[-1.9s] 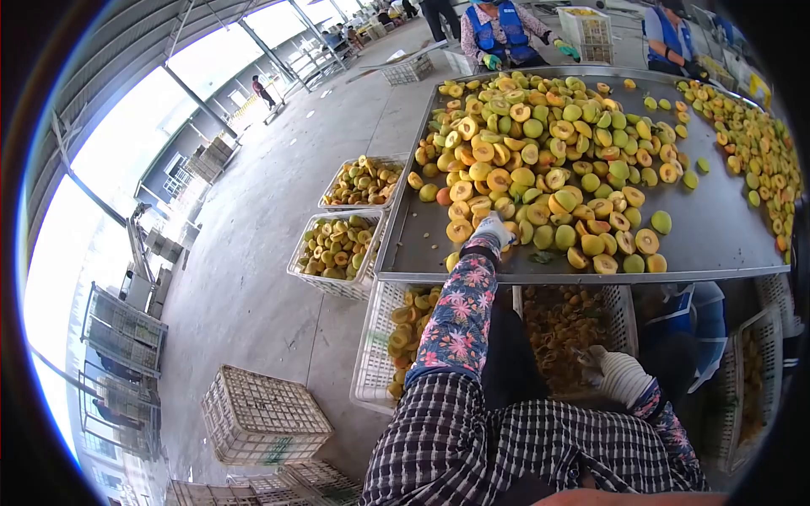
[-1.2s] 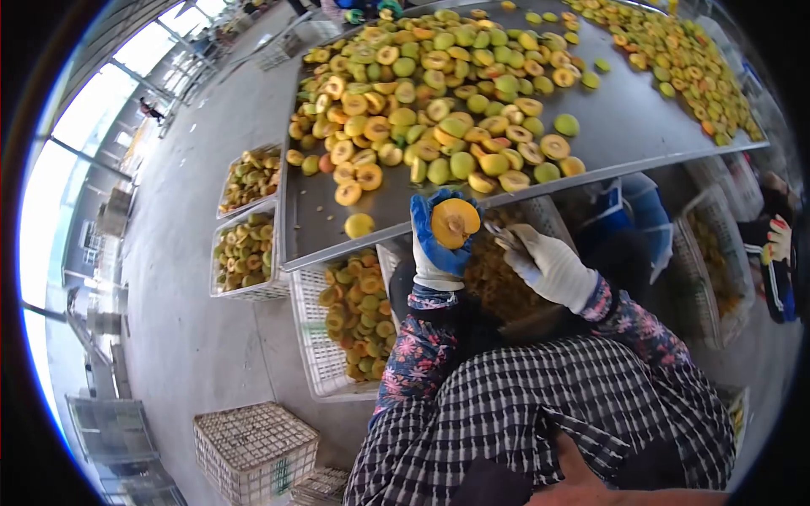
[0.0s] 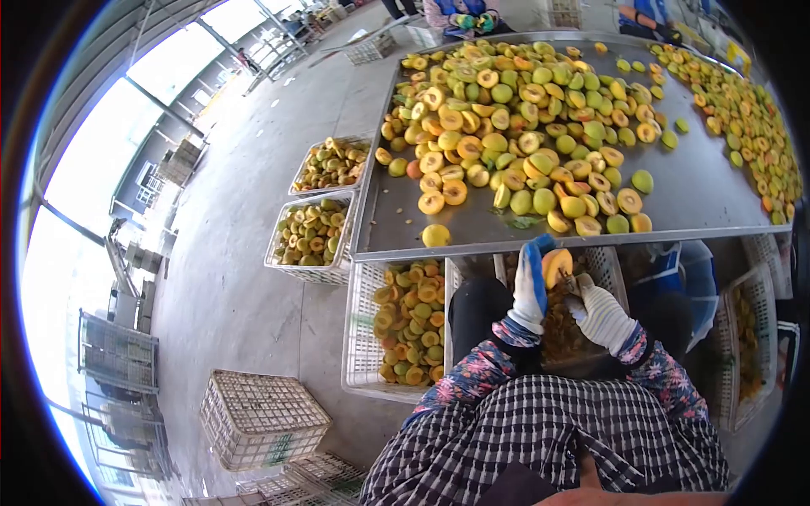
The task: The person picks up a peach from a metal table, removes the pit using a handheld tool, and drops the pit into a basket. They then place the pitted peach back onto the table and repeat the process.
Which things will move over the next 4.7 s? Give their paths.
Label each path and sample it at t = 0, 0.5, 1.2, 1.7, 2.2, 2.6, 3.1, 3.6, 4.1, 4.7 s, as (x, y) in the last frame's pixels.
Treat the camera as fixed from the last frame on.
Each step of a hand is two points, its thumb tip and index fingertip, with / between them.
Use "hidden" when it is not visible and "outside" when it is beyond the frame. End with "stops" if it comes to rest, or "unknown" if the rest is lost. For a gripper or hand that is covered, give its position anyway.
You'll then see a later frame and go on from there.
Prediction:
metal pitting tool: (568, 283) (563, 294) (564, 299) (565, 294) (576, 300) (587, 308) (589, 318) (584, 316) (583, 260) (567, 270)
orange peach half: (557, 266) (558, 277) (561, 281) (565, 280) (570, 281) (505, 279) hidden hidden hidden hidden
yellow-green peach half: (501, 197) (501, 197) (501, 197) (501, 197) (501, 197) (501, 197) (501, 197) (499, 219) (543, 242) (559, 260)
left hand: (529, 248)/(549, 241) (548, 255)/(558, 255) (549, 249)/(568, 262) (553, 246)/(568, 257) (564, 251)/(572, 260) (488, 249)/(499, 251) (485, 197)/(481, 183) (507, 217)/(491, 204) (521, 216)/(545, 210) (544, 236)/(566, 241)
right hand: (567, 302)/(568, 288) (562, 313)/(562, 294) (564, 313)/(556, 315) (563, 309)/(559, 315) (578, 310)/(569, 327) (592, 327)/(597, 309) (590, 333)/(594, 309) (588, 333)/(592, 309) (585, 290)/(595, 274) (578, 290)/(579, 272)

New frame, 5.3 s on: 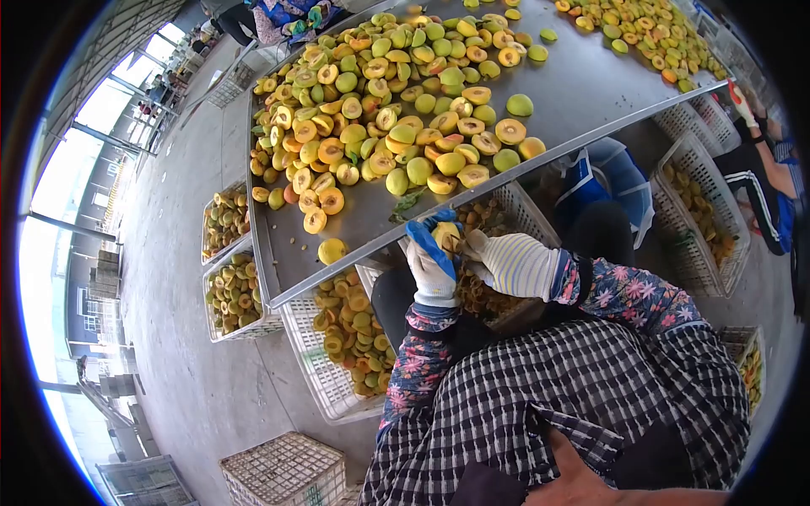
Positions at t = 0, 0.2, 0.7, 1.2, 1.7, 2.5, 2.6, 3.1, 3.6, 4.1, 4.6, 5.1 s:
metal pitting tool: (462, 245) (466, 243) (474, 247) (473, 255) (472, 256) (507, 253) (510, 248) (497, 235) (493, 227) (476, 238) (477, 258) (479, 266)
yellow-green peach half: (445, 237) (444, 235) (454, 235) (459, 241) (464, 242) hidden hidden hidden hidden hidden hidden hidden
green-skinned peach half: (397, 181) (397, 181) (397, 181) (397, 181) (397, 181) (397, 181) (397, 176) (384, 197) (441, 236) (462, 238) (468, 250) (469, 255)
left hand: (413, 227)/(445, 215) (419, 220)/(444, 207) (427, 209)/(456, 215) (430, 206)/(459, 218) (432, 211)/(460, 222) (395, 187)/(379, 171) (404, 182)/(390, 162) (357, 195)/(377, 178) (406, 218)/(441, 209) (478, 233)/(456, 211) (439, 224)/(470, 226) (447, 224)/(473, 232)
right hand: (470, 266)/(471, 257) (474, 267)/(470, 244) (478, 269)/(469, 248) (474, 270)/(470, 258) (471, 271)/(472, 283) (529, 271)/(517, 253) (529, 270)/(511, 248) (510, 259)/(501, 229) (508, 251)/(501, 224) (491, 259)/(492, 240) (488, 267)/(487, 267) (480, 276)/(475, 275)

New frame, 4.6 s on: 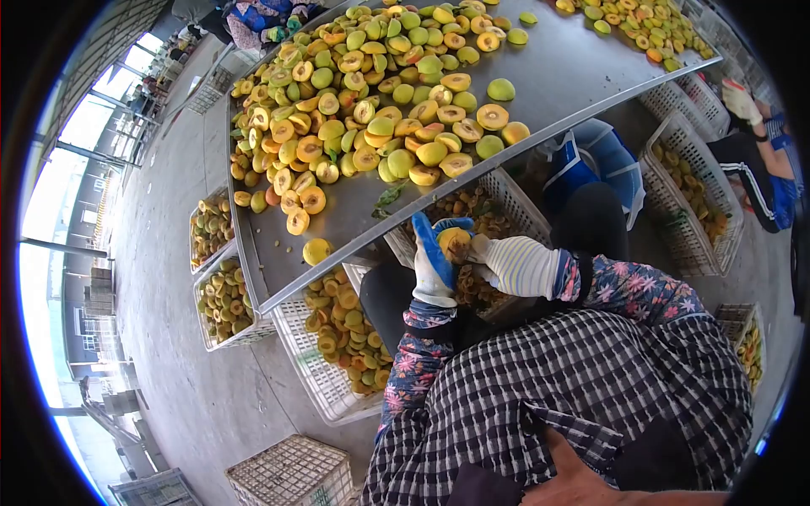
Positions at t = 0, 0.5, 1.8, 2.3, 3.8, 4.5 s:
metal pitting tool: (464, 250) (466, 258) (509, 228) (508, 217) (454, 219) (460, 242)
yellow peach half: (424, 176) (424, 176) (424, 176) (424, 176) (437, 212) (440, 235)
green leaf: (387, 199) (387, 199) (387, 189) (445, 252) hidden hidden
left hand: (422, 218)/(454, 217) (431, 217)/(458, 224) (392, 200)/(383, 188) (430, 214)/(425, 200) (404, 208)/(427, 189) (392, 217)/(438, 211)
right hand: (476, 259)/(475, 259) (468, 269)/(463, 268) (520, 246)/(518, 224) (523, 238)/(514, 210) (468, 238)/(464, 220) (473, 264)/(465, 260)

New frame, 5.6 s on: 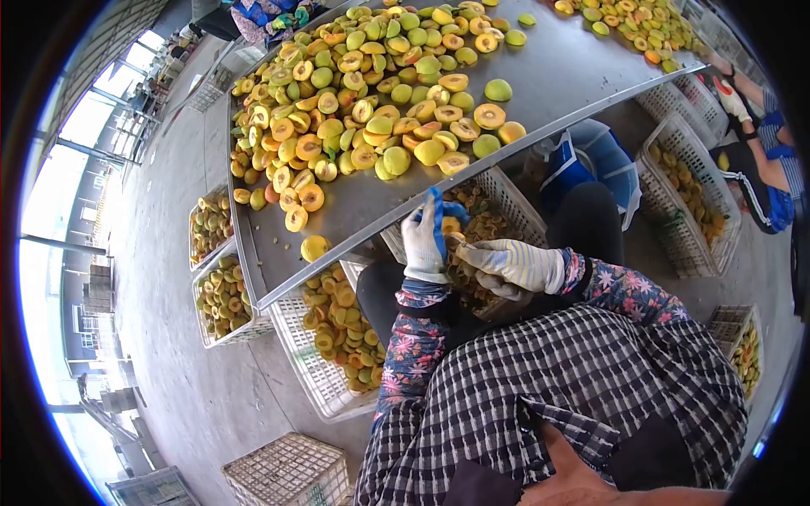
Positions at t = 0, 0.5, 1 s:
metal pitting tool: (461, 243) (505, 241) (507, 233)
left hand: (424, 193)/(451, 208) (321, 243)/(306, 238) (417, 171)/(399, 137)
right hand: (468, 252)/(475, 278) (522, 262)/(512, 229) (520, 254)/(508, 222)

